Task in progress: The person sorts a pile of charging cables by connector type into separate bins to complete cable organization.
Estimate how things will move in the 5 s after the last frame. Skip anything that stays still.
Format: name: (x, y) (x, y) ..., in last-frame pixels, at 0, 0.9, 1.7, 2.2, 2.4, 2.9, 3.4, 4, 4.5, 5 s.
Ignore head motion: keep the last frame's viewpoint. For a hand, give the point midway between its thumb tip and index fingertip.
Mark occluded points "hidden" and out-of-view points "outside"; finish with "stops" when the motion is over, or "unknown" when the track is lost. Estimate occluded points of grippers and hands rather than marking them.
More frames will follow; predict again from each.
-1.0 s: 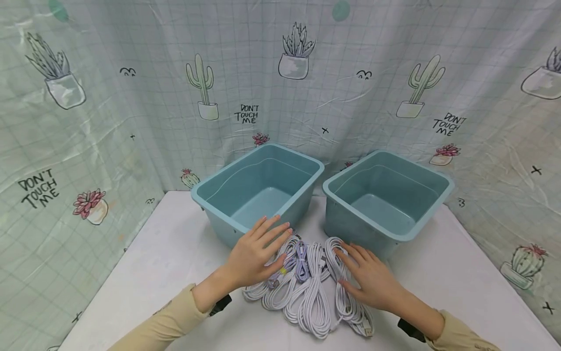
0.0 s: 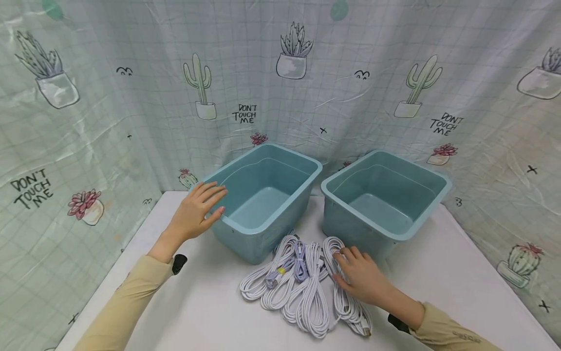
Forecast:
coiled white charging cable: (339, 280) (340, 279) (340, 280) (338, 274) (332, 265) (327, 260) (325, 251) (328, 221) (350, 180) (371, 162)
right hand: (333, 267) (334, 269) (331, 271) (332, 271) (324, 266) (320, 268) (319, 259) (322, 228) (344, 188) (364, 162)

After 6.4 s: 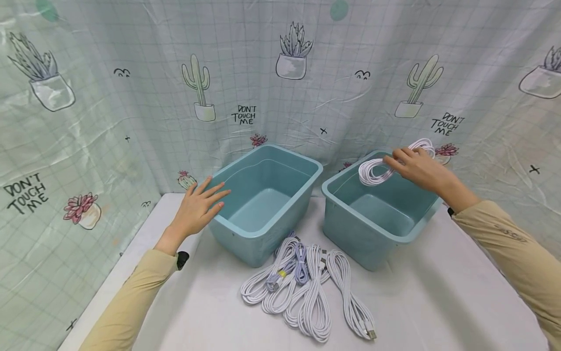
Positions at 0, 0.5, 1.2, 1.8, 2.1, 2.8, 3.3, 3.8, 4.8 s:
coiled white charging cable: (396, 162) (392, 172) (382, 213) stops
right hand: (393, 168) (395, 173) (396, 175) (398, 186) (398, 190) (382, 208) (354, 233) (330, 259) (316, 284)

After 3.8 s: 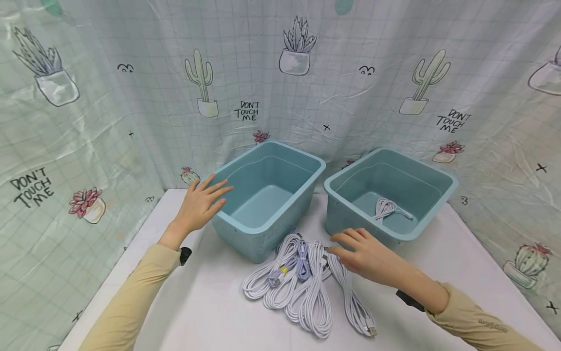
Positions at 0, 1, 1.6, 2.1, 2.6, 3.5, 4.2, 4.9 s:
right hand: (332, 256) (317, 280) (315, 284) (314, 285) (312, 289) (313, 285) (317, 282) (319, 274)

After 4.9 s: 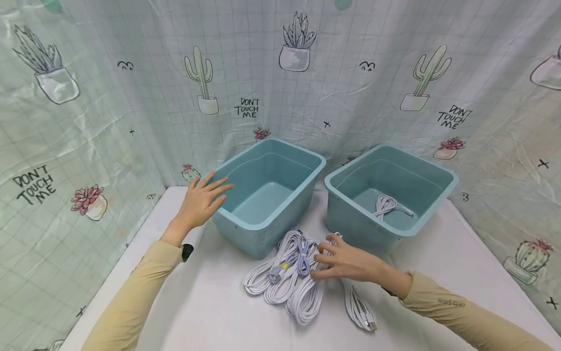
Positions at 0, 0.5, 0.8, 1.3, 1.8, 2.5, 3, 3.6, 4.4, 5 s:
coiled white charging cable: (317, 277) (324, 250) (323, 249) (324, 243) (335, 225) (361, 208) (378, 196) (395, 177) (397, 171) (384, 185)
right hand: (319, 270) (330, 245) (327, 239) (330, 235) (340, 223) (366, 208) (379, 197) (396, 176) (398, 170) (394, 172)

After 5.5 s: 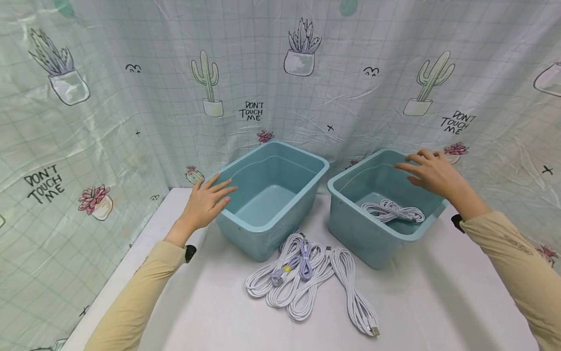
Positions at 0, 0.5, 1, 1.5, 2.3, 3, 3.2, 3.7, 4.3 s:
right hand: (397, 174) (401, 187) (395, 198) (380, 207) (357, 243) (350, 285) stops

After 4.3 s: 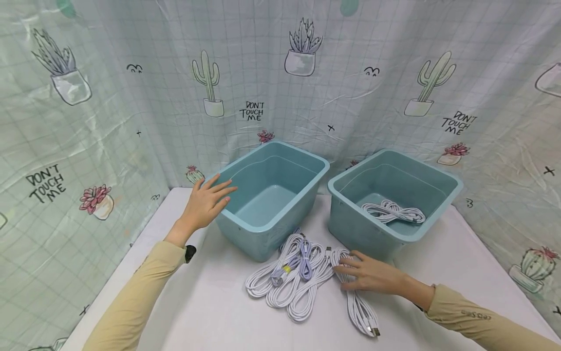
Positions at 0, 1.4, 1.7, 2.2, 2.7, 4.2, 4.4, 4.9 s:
coiled white charging cable: (352, 290) (342, 283) (341, 276) (337, 268) (338, 256) (368, 211) (374, 207) (388, 193)
right hand: (347, 289) (341, 278) (340, 273) (337, 264) (338, 252) (367, 213) (374, 208) (389, 194)

